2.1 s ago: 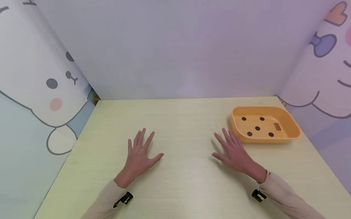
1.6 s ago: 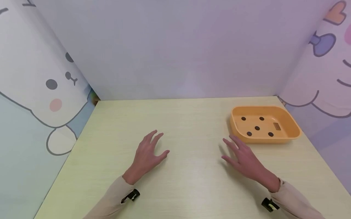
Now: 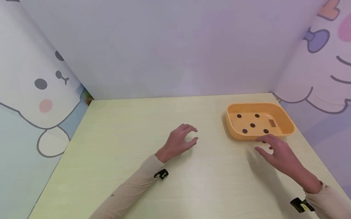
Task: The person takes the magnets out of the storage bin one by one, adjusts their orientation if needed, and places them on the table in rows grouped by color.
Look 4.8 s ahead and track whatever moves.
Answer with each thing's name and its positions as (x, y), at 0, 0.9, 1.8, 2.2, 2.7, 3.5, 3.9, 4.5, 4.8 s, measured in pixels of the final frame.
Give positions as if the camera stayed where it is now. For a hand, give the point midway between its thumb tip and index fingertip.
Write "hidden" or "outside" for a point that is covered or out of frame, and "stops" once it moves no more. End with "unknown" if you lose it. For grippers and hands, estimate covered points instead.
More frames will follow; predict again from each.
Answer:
left hand: (197, 137) (215, 133) (233, 133) (238, 136) stops
right hand: (259, 148) (271, 135) (276, 128) (274, 129) (267, 131) (266, 132) (265, 131) (268, 126) (271, 126)

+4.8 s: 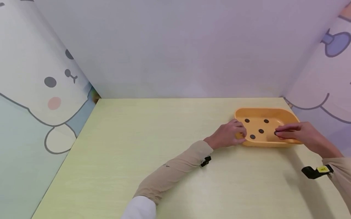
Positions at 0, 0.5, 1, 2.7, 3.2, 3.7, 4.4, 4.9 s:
small round black magnet: (276, 133) (277, 137) (277, 141) (267, 151) (265, 153) (260, 154) (255, 155) (251, 156)
right hand: (282, 133) (283, 138) (282, 142) (273, 152) (270, 153) (266, 155) (260, 156) (257, 157)

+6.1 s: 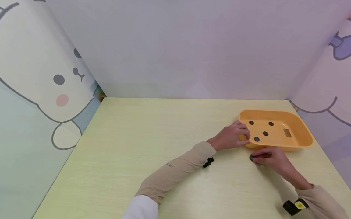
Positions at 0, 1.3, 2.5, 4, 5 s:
right hand: (255, 159) (263, 157) (280, 143) (272, 134) (262, 135)

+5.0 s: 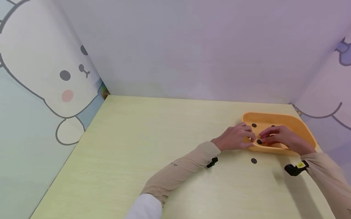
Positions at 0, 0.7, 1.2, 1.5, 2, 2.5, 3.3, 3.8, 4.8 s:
small round black magnet: (259, 142) (259, 142) (259, 142) (259, 143) (258, 140) (263, 138) (267, 138) (269, 140) (273, 145)
right hand: (265, 138) (262, 142) (262, 143) (262, 142) (263, 139) (266, 139) (270, 139) (274, 140) (279, 145)

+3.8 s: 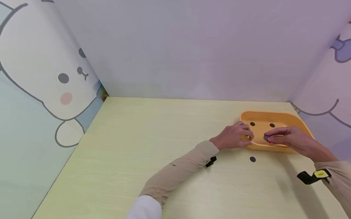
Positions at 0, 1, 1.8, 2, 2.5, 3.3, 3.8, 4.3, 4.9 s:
small round black magnet: (267, 138) (270, 143) (272, 148) (272, 149) (271, 153) (269, 156) (268, 158) (267, 159) (265, 160)
right hand: (271, 138) (276, 143) (279, 148) (279, 150) (278, 154) (276, 158) (274, 159) (273, 160) (271, 160)

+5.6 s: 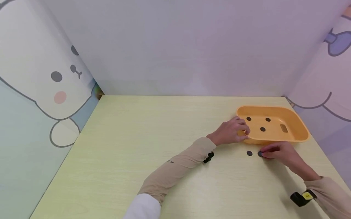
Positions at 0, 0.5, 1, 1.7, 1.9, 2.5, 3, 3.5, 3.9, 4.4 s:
right hand: (264, 154) (264, 155) (264, 155) (269, 154) (270, 153) (274, 148) (277, 143) (277, 140) (277, 135) (278, 131)

